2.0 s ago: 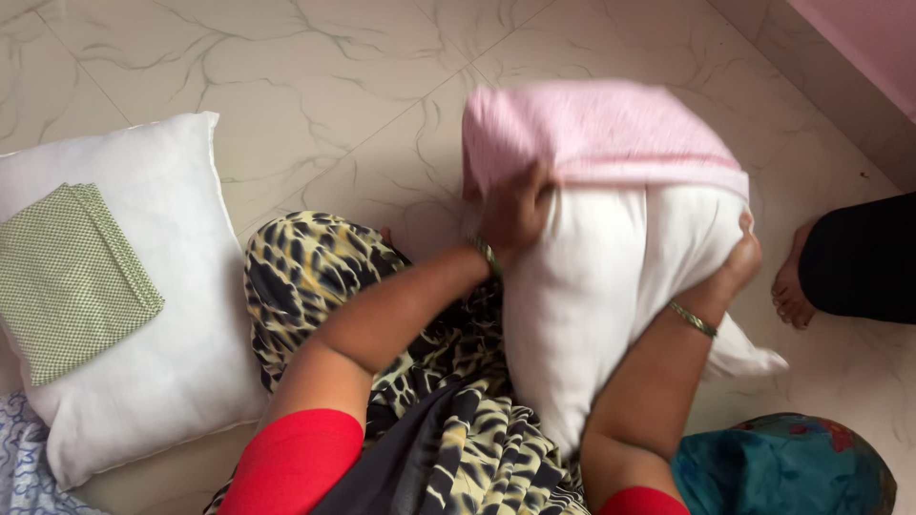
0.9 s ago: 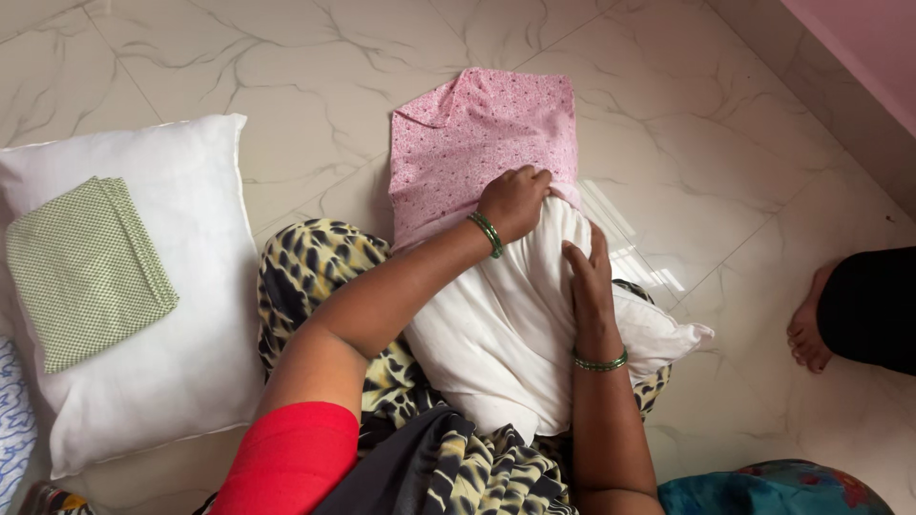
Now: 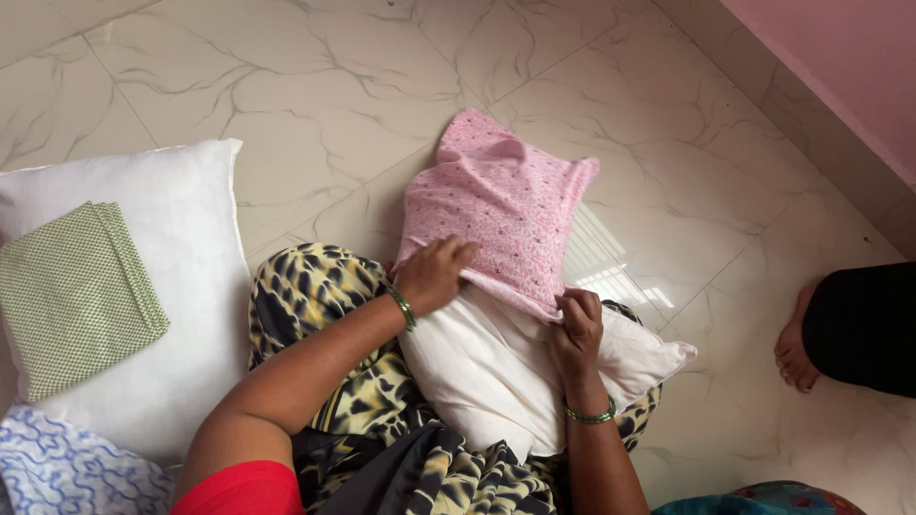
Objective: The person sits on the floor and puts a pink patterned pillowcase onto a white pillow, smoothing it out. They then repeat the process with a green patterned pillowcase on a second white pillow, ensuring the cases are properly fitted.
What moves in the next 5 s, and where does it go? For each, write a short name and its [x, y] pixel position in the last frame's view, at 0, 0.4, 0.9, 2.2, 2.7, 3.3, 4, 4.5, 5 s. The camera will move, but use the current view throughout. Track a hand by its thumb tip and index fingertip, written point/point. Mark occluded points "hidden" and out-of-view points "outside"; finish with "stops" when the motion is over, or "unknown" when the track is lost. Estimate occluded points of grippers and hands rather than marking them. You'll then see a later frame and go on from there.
pink patterned pillowcase: [494, 212] [506, 207] [443, 206] [472, 109] [429, 174] [436, 193] [473, 248] [462, 276] [448, 204]
off-white pillow: [508, 336] [509, 325] [521, 310] [519, 226] [448, 285] [449, 309] [454, 351] [463, 346] [451, 321]
left hand: [453, 267]/[476, 248] [430, 237]/[433, 220] [484, 278]/[492, 251] [483, 269]/[478, 258] [406, 245]/[379, 201] [395, 249]/[400, 230] [351, 295]/[358, 278] [347, 364]/[355, 347] [501, 280]/[514, 220]
right hand: [558, 322]/[557, 301] [600, 302]/[603, 279] [428, 309]/[433, 276] [497, 324]/[524, 257] [375, 358]/[361, 330] [393, 305]/[397, 302] [534, 352]/[538, 353] [572, 367]/[585, 371] [533, 267]/[553, 248]

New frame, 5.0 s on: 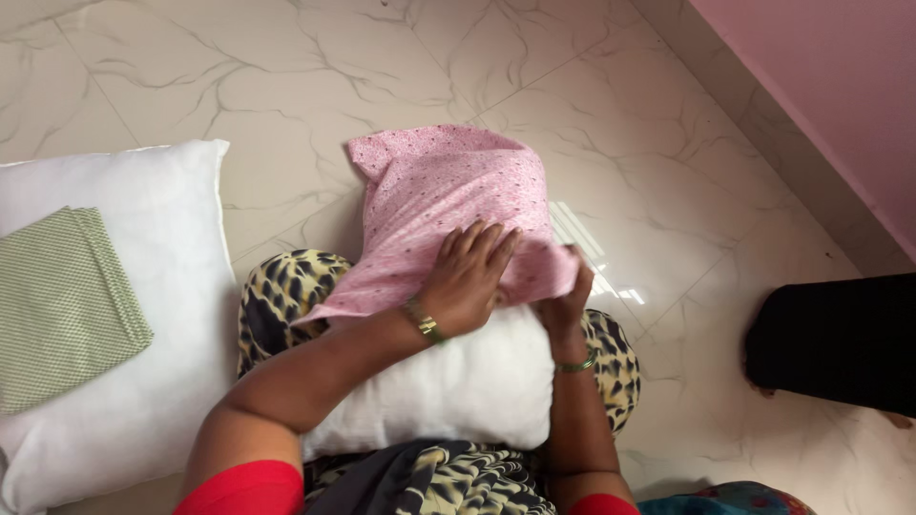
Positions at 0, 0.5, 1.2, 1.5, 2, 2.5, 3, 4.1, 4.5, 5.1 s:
pink patterned pillowcase: [447, 212] [466, 258] [496, 276] [454, 241] [442, 264] [455, 229] [501, 277] [740, 435] [740, 505] [740, 505]
off-white pillow: [444, 329] [448, 352] [434, 360] [452, 347] [450, 362] [461, 348] [464, 363] [673, 391] [665, 368] [665, 368]
bright white pillow: [107, 322] [107, 322] [107, 322] [107, 322] [107, 322] [107, 322] [107, 322] [105, 295] [366, 180] [475, 219]
green checked pillowcase: [64, 308] [64, 308] [64, 308] [64, 308] [64, 308] [64, 308] [64, 308] [51, 258] [401, 211] [484, 243]
left hand: [496, 290]/[512, 232] [490, 377]/[487, 360] [375, 271]/[395, 265] [410, 268]/[426, 249] [424, 331]/[442, 321] [406, 297]/[412, 275] [384, 340]/[388, 319] [111, 304]/[4, 326] [365, 207]/[371, 173] [463, 230]/[471, 189]
right hand: [526, 278]/[547, 260] [499, 366]/[530, 322] [508, 400]/[512, 403] [549, 343]/[565, 309] [499, 390]/[492, 370] [540, 320]/[547, 302] [546, 414]/[553, 390] [692, 374]/[712, 365] [510, 270]/[529, 239] [515, 255]/[548, 234]

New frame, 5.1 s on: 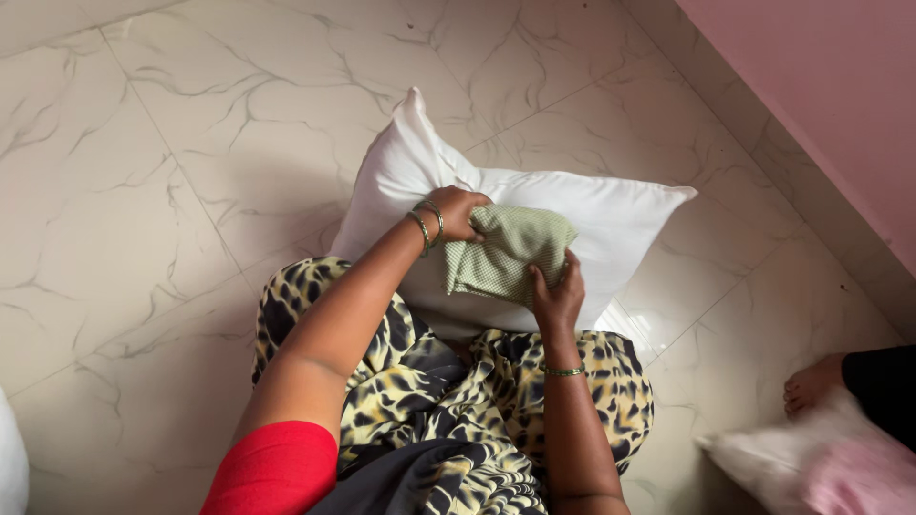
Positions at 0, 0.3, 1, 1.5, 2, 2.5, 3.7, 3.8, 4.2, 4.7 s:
bright white pillow: [501, 229] [498, 207] stops
green checked pillowcase: [510, 252] [510, 223] [506, 220] [497, 227] [531, 192] [503, 207] [525, 242] [524, 238] [530, 235] [494, 242]
left hand: [484, 243]/[491, 203] [471, 234]/[463, 190] [444, 233]/[443, 229] [444, 226]/[442, 218] [457, 184]/[454, 160] [449, 227]/[435, 204] [469, 313]/[463, 276] [460, 331]/[452, 291] [461, 262]/[458, 257] [409, 221]/[389, 202]
right hand: [534, 268]/[566, 248] [546, 257]/[558, 244] [570, 269]/[574, 261] [550, 268]/[546, 263] [613, 178]/[654, 145] [534, 258]/[546, 230] [505, 297]/[510, 273] [487, 305]/[509, 275] [534, 276]/[529, 254] [575, 241]/[588, 238]

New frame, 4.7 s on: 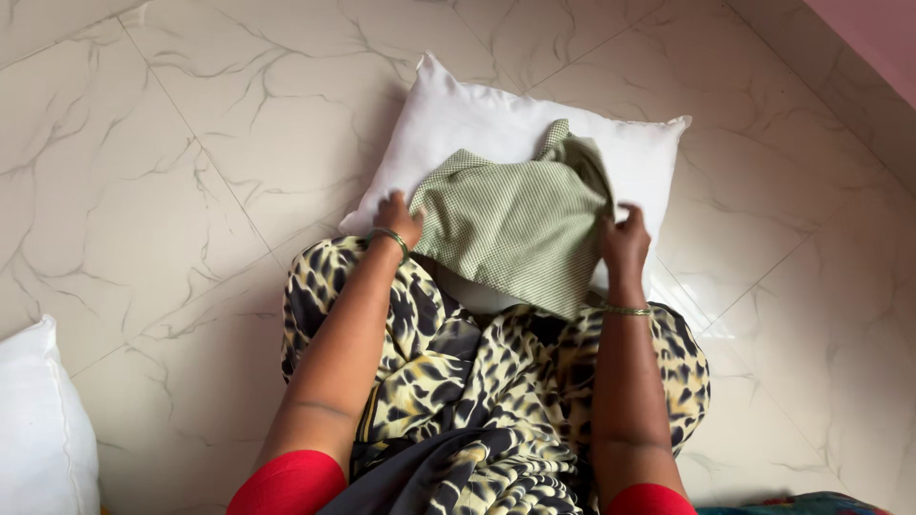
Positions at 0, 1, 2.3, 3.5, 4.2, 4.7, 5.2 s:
bright white pillow: [518, 186] [518, 186] [518, 186] [518, 186] [515, 186] [502, 183] [583, 296]
green checked pillowcase: [512, 222] [517, 217] [486, 180] [453, 171] [467, 179] [403, 181] [401, 192]
left hand: [429, 203]/[407, 184] [396, 166]/[399, 170] [447, 228]/[413, 184] [447, 177]/[450, 146] [431, 165]/[428, 161] [383, 160]/[374, 156] [351, 152]/[343, 151]
right hand: [604, 213]/[619, 209] [624, 223]/[619, 222] [554, 233]/[572, 224] [520, 248]/[524, 237] [637, 220]/[661, 219] [598, 236]/[601, 254] [657, 369]/[671, 409]

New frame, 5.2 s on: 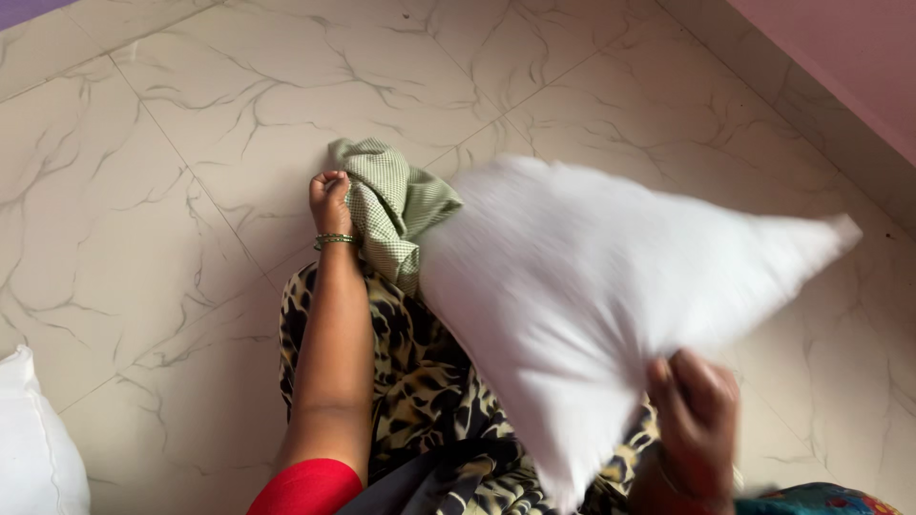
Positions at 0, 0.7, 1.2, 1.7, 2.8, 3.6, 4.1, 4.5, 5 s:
bright white pillow: [587, 300] [576, 350] [555, 342] [572, 340] [579, 333] stops
green checked pillowcase: [394, 207] [396, 215] [399, 212] [416, 24] [574, 228] [607, 251] [603, 205] [567, 208] [567, 145]
left hand: [343, 171]/[335, 170] [375, 174]/[368, 173] [346, 159]/[344, 157] [607, 20]/[603, 12] [609, 205]/[638, 170] [612, 215]/[623, 208] [462, 120]/[468, 113] [499, 90]/[504, 94] [482, 114]/[481, 96]
right hand: [659, 367]/[675, 406] [580, 217]/[574, 198] [511, 240]/[512, 221] [557, 217]/[556, 205] [630, 218]/[632, 194] [667, 225]/[686, 212] [708, 247]/[717, 198] [637, 242]/[625, 197] [671, 195]/[671, 180]

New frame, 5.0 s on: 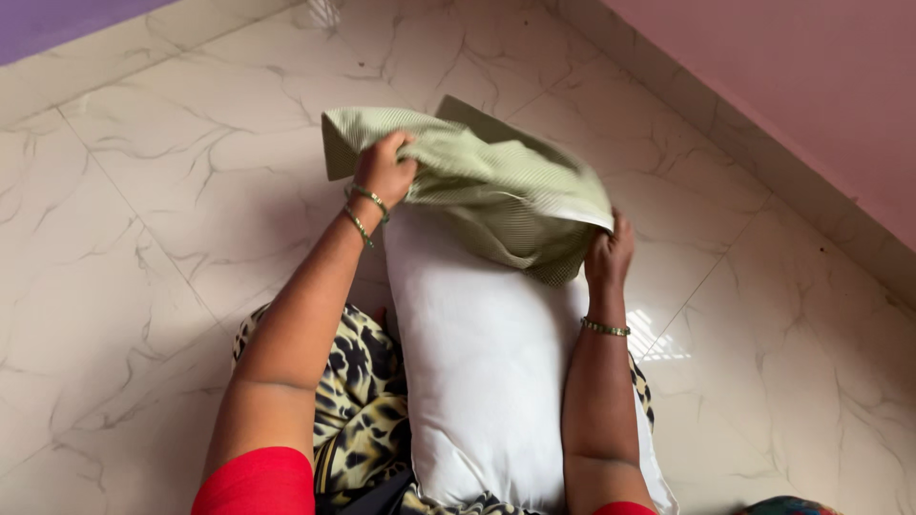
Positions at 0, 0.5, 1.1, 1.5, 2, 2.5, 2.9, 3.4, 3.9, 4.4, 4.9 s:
bright white pillow: [508, 358] [508, 352] [659, 349] [603, 385] [550, 387] [549, 375] [541, 389] [542, 417] [544, 421] [548, 447] [547, 446]
green checked pillowcase: [494, 183] [408, 176] [393, 181] [394, 185] [397, 181] [395, 184] [396, 183] [414, 200] [428, 216] [430, 232] [465, 262]
left hand: [411, 158]/[409, 141] [369, 199]/[371, 207] [436, 248]/[413, 220] [483, 312]/[477, 284] [443, 267]/[427, 268] [422, 240]/[420, 233] [437, 203]/[428, 193] [494, 219]/[489, 214] [496, 269]/[491, 257] [493, 301]/[502, 274] [388, 304]/[397, 280]
right hand: [603, 225]/[603, 212] [554, 257]/[574, 264] [765, 310]/[753, 310] [652, 288]/[648, 286] [559, 257]/[559, 258] [566, 253]/[567, 258] [561, 263]/[558, 257] [508, 284]/[495, 273] [534, 252]/[542, 240] [519, 289]/[517, 272] [535, 330]/[554, 322]

